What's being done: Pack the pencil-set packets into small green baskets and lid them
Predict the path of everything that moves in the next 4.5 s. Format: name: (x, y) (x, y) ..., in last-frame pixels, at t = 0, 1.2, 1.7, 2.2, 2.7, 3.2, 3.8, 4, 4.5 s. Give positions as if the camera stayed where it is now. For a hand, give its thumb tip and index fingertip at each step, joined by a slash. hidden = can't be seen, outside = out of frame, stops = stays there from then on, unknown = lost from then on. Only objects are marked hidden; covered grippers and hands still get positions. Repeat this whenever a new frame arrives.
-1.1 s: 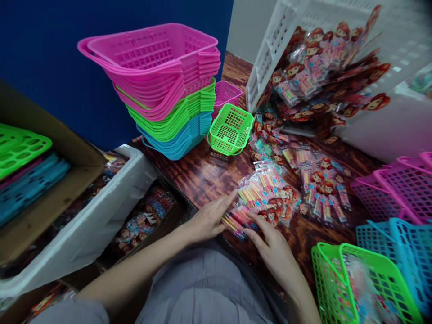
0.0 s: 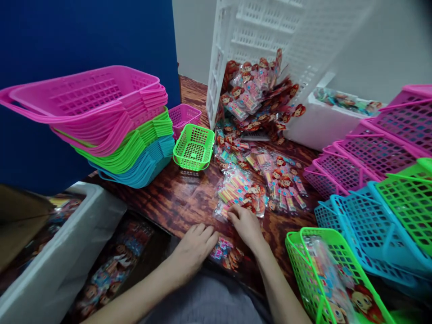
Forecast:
stack of red-haired girl pencil packets: (225, 253) (222, 245) (218, 238) (214, 239) (214, 239) (214, 241) (215, 240) (215, 241) (217, 243)
left hand: (208, 246)/(217, 239) (204, 244)/(222, 228) (206, 241)/(209, 208) (206, 242)/(202, 208) (206, 243)/(201, 209) (202, 244)/(202, 211) (196, 247)/(203, 215) stops
right hand: (231, 216)/(228, 220) (232, 225)/(228, 221) (217, 249)/(216, 231) (220, 244)/(217, 227) stops

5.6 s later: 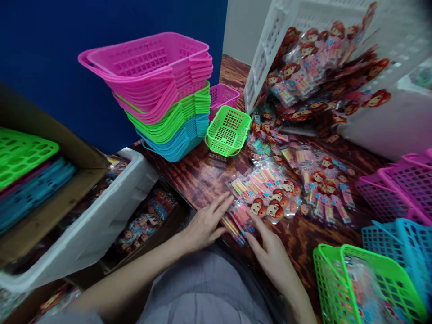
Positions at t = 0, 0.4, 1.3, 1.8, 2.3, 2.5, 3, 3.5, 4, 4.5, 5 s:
stack of red-haired girl pencil packets: (240, 225) (240, 225) (239, 240) (239, 247) (240, 246) (238, 248) (241, 244) (238, 239) (237, 247) stops
pencil packet with cartoon header: hidden hidden hidden (242, 188) (227, 188) (236, 203) (251, 208) (245, 224) (243, 231) (244, 228) hidden
left hand: (228, 228)/(232, 198) (228, 227)/(233, 198) (223, 231)/(252, 218) (228, 235)/(240, 231) (224, 233)/(237, 230) (223, 234)/(236, 231) (225, 233)/(239, 231) (215, 224)/(232, 222) (216, 232)/(229, 232) (220, 233)/(231, 233) (216, 233)/(232, 232)
right hand: (248, 233)/(246, 210) (252, 231)/(247, 212) (243, 240)/(233, 228) (244, 215)/(241, 212) (227, 186)/(227, 178) (237, 201)/(230, 186) (251, 214)/(243, 204) (258, 242)/(249, 213) (262, 247)/(252, 230) (255, 244)/(247, 223) (260, 195)/(257, 193)

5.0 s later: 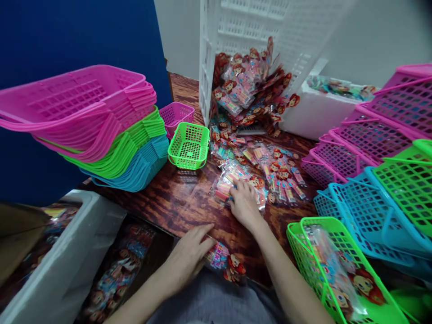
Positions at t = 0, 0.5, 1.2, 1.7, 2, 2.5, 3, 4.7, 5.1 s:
stack of red-haired girl pencil packets: (223, 260) (223, 260) (226, 248) (230, 247) (230, 249) (229, 246) (228, 248) stops
pencil packet with cartoon header: (228, 192) (222, 222) (228, 227) hidden hidden hidden hidden hidden hidden
yellow and pink pencil packet: hidden hidden hidden (238, 179) (233, 182) (234, 185) (231, 212) hidden (250, 210)
left hand: (200, 252)/(215, 245) (207, 251)/(218, 245) (209, 244)/(228, 220) (207, 247)/(220, 233) stops
right hand: (233, 200)/(230, 198) (229, 224)/(221, 218) (228, 228)/(223, 229) (235, 189)/(236, 190) (234, 190)/(227, 179) (236, 186)/(229, 183) (229, 213)/(225, 202) unknown

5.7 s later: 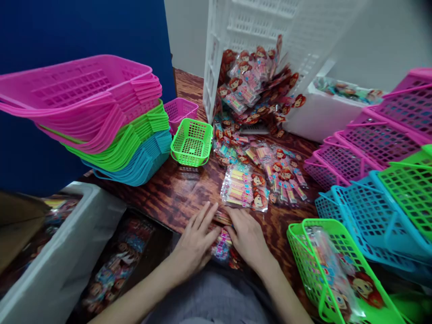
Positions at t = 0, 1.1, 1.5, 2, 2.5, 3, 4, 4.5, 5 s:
stack of red-haired girl pencil packets: (225, 244) (230, 245) (232, 249) (231, 244) (235, 242) stops
yellow pencil packet: hidden hidden hidden hidden (240, 195) (241, 195) (238, 200) (243, 202) (262, 205)
left hand: (206, 246)/(221, 232) (212, 245)/(223, 231) (218, 242)/(230, 232) (217, 243)/(231, 227) (215, 245)/(233, 220) (215, 247)/(230, 222) stops
right hand: (230, 224)/(224, 208) (246, 234)/(232, 221) (242, 214)/(234, 207) (241, 214)/(235, 213) (246, 175)/(244, 169) (245, 195)/(245, 194) (243, 203)/(234, 194) (245, 202)/(242, 189) (261, 200)/(259, 196)

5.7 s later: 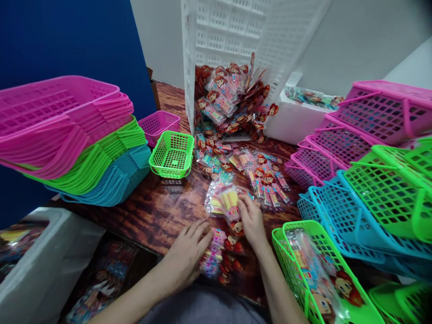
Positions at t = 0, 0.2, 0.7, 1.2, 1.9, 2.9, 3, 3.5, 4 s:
stack of red-haired girl pencil packets: (219, 256) (214, 261) (219, 256) (218, 259) (220, 252) (355, 280) (356, 281) (313, 263) (302, 257)
bundle of cartoon boy pencil packets: (313, 274) (313, 274) (313, 274) (313, 274) (313, 274) (283, 242) (284, 245) (272, 245) (269, 246)
yellow pencil packet: (232, 210) (216, 231) hidden hidden hidden hidden hidden hidden hidden
left hand: (197, 265)/(215, 235) (203, 262)/(215, 238) (195, 265)/(213, 246) (193, 264)/(216, 243) (197, 255)/(218, 230) (345, 280)/(323, 260) (346, 285)/(320, 257) (303, 256)/(299, 246) (303, 259)/(300, 246)
right hand: (234, 204)/(230, 206) (215, 229)/(210, 231) (227, 193)/(229, 188) (218, 218)/(215, 222) (288, 262)/(273, 250) (382, 282)/(338, 249) (384, 281)/(339, 250) (331, 265)/(312, 249) (321, 268)/(305, 251)

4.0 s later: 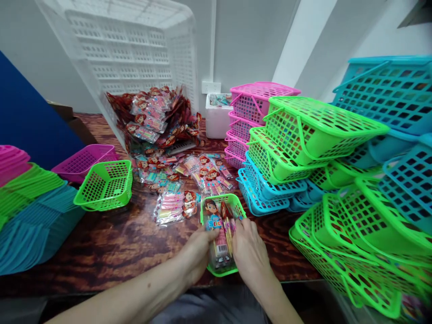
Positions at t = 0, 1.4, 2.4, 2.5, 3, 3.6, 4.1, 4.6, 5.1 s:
stack of red-haired girl pencil packets: (229, 229) (237, 242) (239, 230) (238, 230) (235, 245) (237, 245) (242, 245) (238, 241) (236, 247)
small green basket: (224, 235) (224, 235) (224, 235) (224, 235) (224, 235) (224, 235) (225, 244) stops
bundle of cartoon boy pencil packets: (216, 233) (218, 242) (219, 236) (219, 235) (217, 240) (215, 239) stops
left hand: (222, 231)/(224, 222) (221, 240)/(223, 230) (224, 270)/(221, 238) (214, 276)/(223, 245) (218, 260)/(224, 249) (227, 251)/(233, 242) (233, 245)/(233, 243) (242, 253)/(244, 250) (235, 264)/(236, 241)
right hand: (240, 232)/(233, 224) (247, 248)/(243, 242) (224, 258)/(217, 233) (225, 257)/(216, 233) (243, 245)/(239, 223) (249, 244)/(251, 223) (251, 238)/(249, 239) (252, 240)/(249, 220) (245, 241)/(246, 217)

